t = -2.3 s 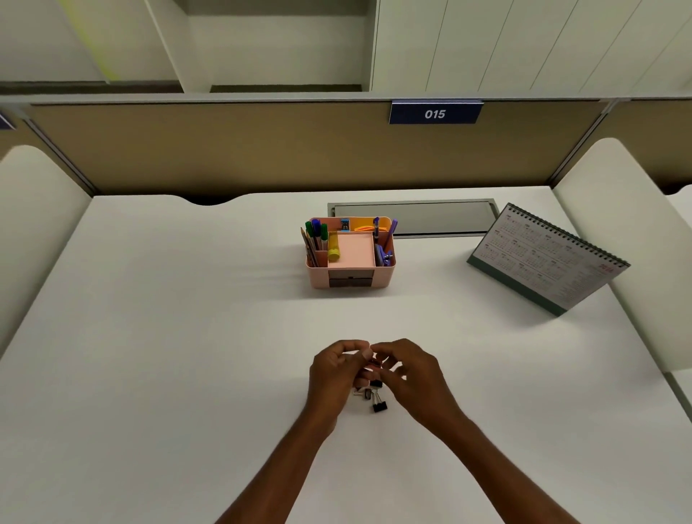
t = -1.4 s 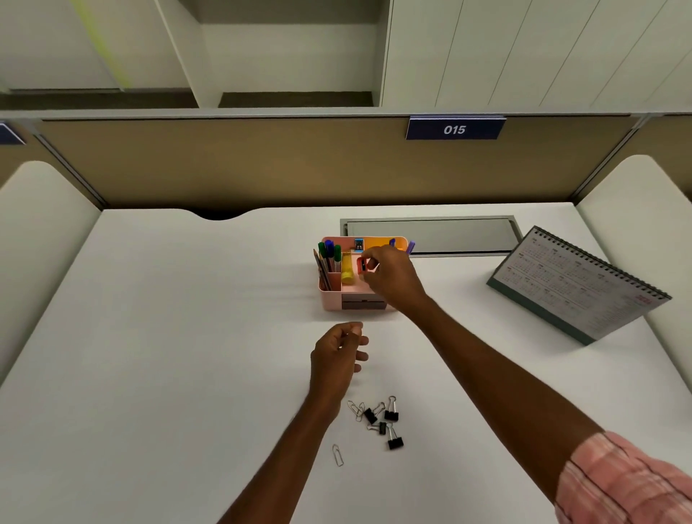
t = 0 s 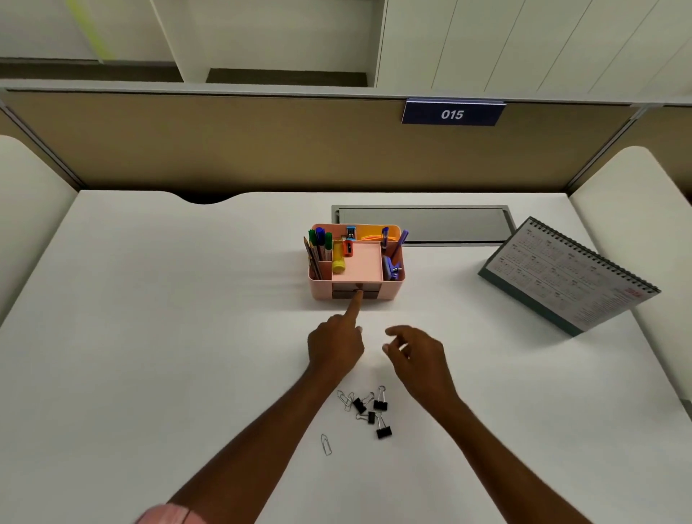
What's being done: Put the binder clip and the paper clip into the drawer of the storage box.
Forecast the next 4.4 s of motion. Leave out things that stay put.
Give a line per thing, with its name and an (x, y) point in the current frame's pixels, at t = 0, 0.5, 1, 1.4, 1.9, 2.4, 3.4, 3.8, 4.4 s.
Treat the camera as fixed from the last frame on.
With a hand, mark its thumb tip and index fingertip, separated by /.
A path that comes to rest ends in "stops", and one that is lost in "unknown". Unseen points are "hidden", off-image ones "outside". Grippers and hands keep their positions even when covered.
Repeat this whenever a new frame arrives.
lower clear drawer: (356, 294) (356, 297) (355, 310) (356, 318) stops
black binder clip: (381, 404) (381, 404) (381, 404) (383, 403) (387, 401) (387, 372) (360, 315) stops
black binder clip: (359, 405) (359, 405) (359, 405) (359, 405) (359, 405) (362, 402) (364, 406) (357, 394) (345, 315)
left hand: (360, 324)/(354, 285) (358, 327)/(351, 290) (359, 352)/(350, 311) (362, 368)/(352, 325) (361, 382)/(351, 348) (368, 406)/(361, 392) (365, 404)/(361, 395) (365, 398)/(358, 386) (350, 316)/(339, 310)
right hand: (387, 346)/(387, 334) (421, 398)/(419, 387) (399, 412)/(399, 401) (375, 404)/(385, 399) (387, 406)/(388, 397) (387, 381)/(384, 368) (361, 316)/(360, 313) (380, 352)/(380, 344) (377, 440)/(394, 429)

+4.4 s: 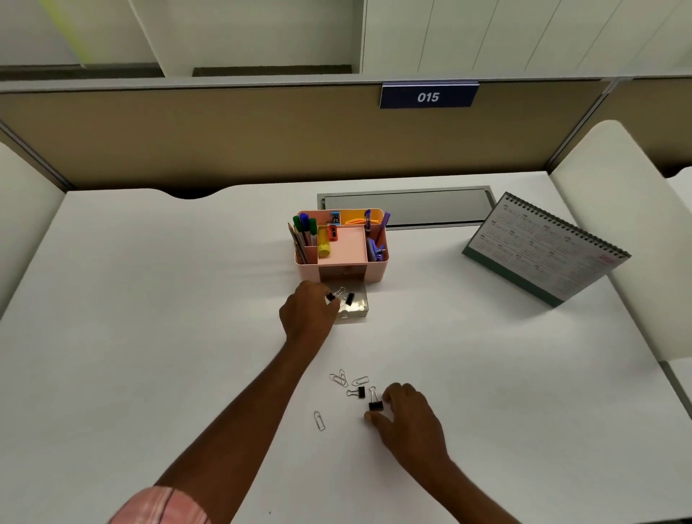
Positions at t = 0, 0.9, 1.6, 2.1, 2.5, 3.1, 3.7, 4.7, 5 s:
black binder clip: (375, 404) (382, 400) (352, 296) stops
small black binder clip: (360, 392) (360, 392) (362, 389) (360, 391) (361, 388) (361, 363) (359, 314) (352, 288) (352, 288)
left hand: (337, 296)/(326, 291) (340, 299)/(326, 298) (370, 389)/(355, 360) (368, 389)/(362, 368) (367, 383)/(363, 371) (353, 354)/(361, 364) (330, 315)/(345, 327) (314, 315)/(326, 324) (302, 306)/(329, 316)
right hand: (367, 411)/(384, 401) (377, 405)/(388, 400) (352, 298)/(360, 292) (344, 301)/(351, 298) (353, 295)/(362, 290) (370, 373)/(362, 361) (355, 320)/(361, 314) (367, 288)/(370, 290) (376, 307)/(360, 319)

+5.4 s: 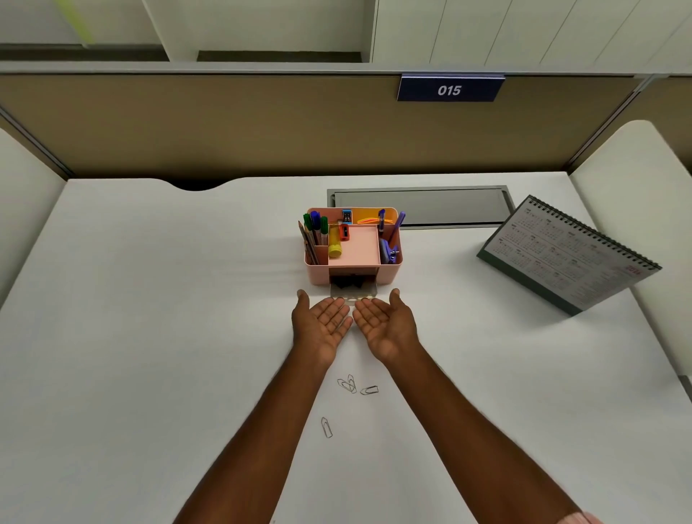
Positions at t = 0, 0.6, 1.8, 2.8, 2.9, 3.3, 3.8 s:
upper clear drawer: (354, 271) (354, 271) (354, 271) (357, 272) (358, 272) (356, 287) (356, 290)
left hand: (308, 290)/(337, 301) (306, 276)/(337, 285) (334, 298)/(331, 258) (337, 306)/(331, 259) (333, 308)/(330, 260) stops
right hand: (389, 292)/(365, 301) (392, 275)/(369, 284) (346, 291)/(350, 281) (352, 268)/(347, 279) (352, 271)/(347, 282) (352, 297)/(345, 304) (354, 300)/(345, 312)

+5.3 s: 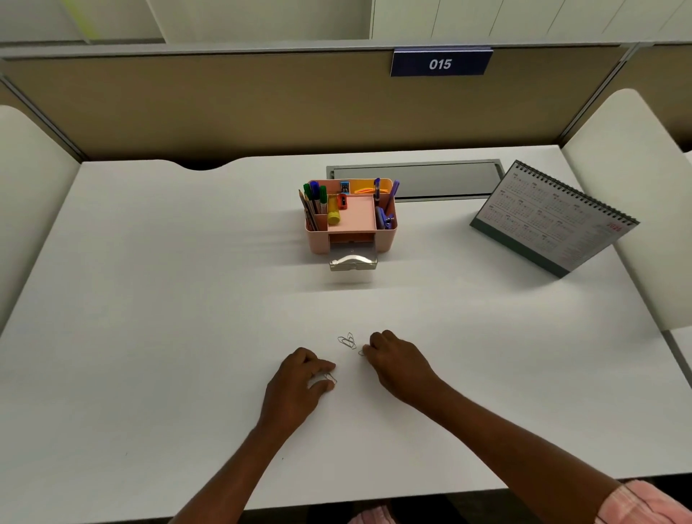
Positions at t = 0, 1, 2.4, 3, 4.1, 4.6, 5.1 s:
silver paper clip: (331, 378) hidden hidden hidden (354, 246) hidden hidden
silver paper clip: (362, 351) (356, 350) (356, 251) hidden hidden hidden hidden
left hand: (333, 382)/(333, 366) (327, 364)/(325, 369) (327, 352)/(328, 356) (327, 352)/(329, 356) (347, 240)/(347, 241) (354, 250)/(352, 247) (354, 252)/(351, 247)
right hand: (397, 368)/(385, 367) (400, 379)/(384, 378) (361, 253)/(362, 252) (353, 251)/(361, 242) (348, 346)/(356, 336) (359, 346)/(363, 337) (362, 338)/(364, 335)

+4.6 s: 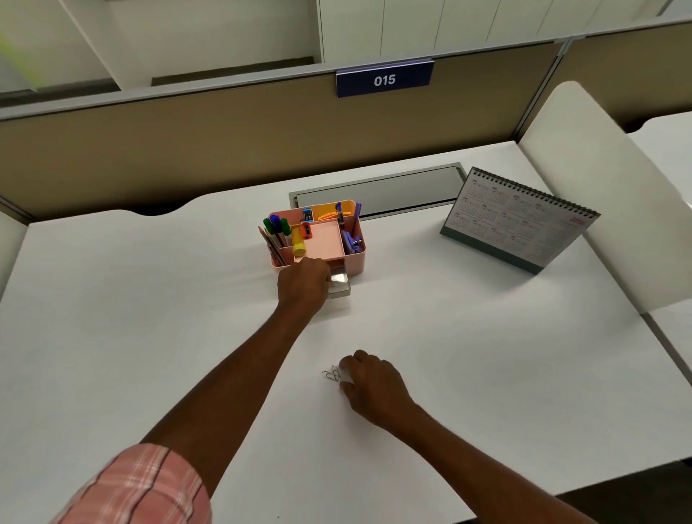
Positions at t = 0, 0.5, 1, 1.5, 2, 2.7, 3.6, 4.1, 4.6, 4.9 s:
silver paper clip: (329, 376) (329, 376) (328, 377) (331, 379) (325, 355) (315, 318) hidden hidden hidden hidden
silver paper clip: (336, 373) (336, 373) (334, 377) (335, 380) hidden hidden (339, 369) (342, 310) (328, 279) hidden
left hand: (326, 280)/(323, 276) (324, 284)/(321, 279) (321, 369)/(322, 367) (321, 395)/(314, 401) (307, 395)/(311, 402) (310, 321)/(309, 319) (309, 281)/(302, 281) (286, 297)/(287, 292) (311, 332)/(307, 318) (311, 328)/(306, 315)
right hand: (343, 380)/(347, 370) (345, 371)/(348, 367) (341, 383)/(344, 378) (360, 408)/(353, 400) (372, 409)/(356, 403) (375, 405)/(358, 405) (356, 375)/(362, 378) (348, 311)/(352, 314) (336, 281)/(337, 272) (335, 277)/(338, 268)

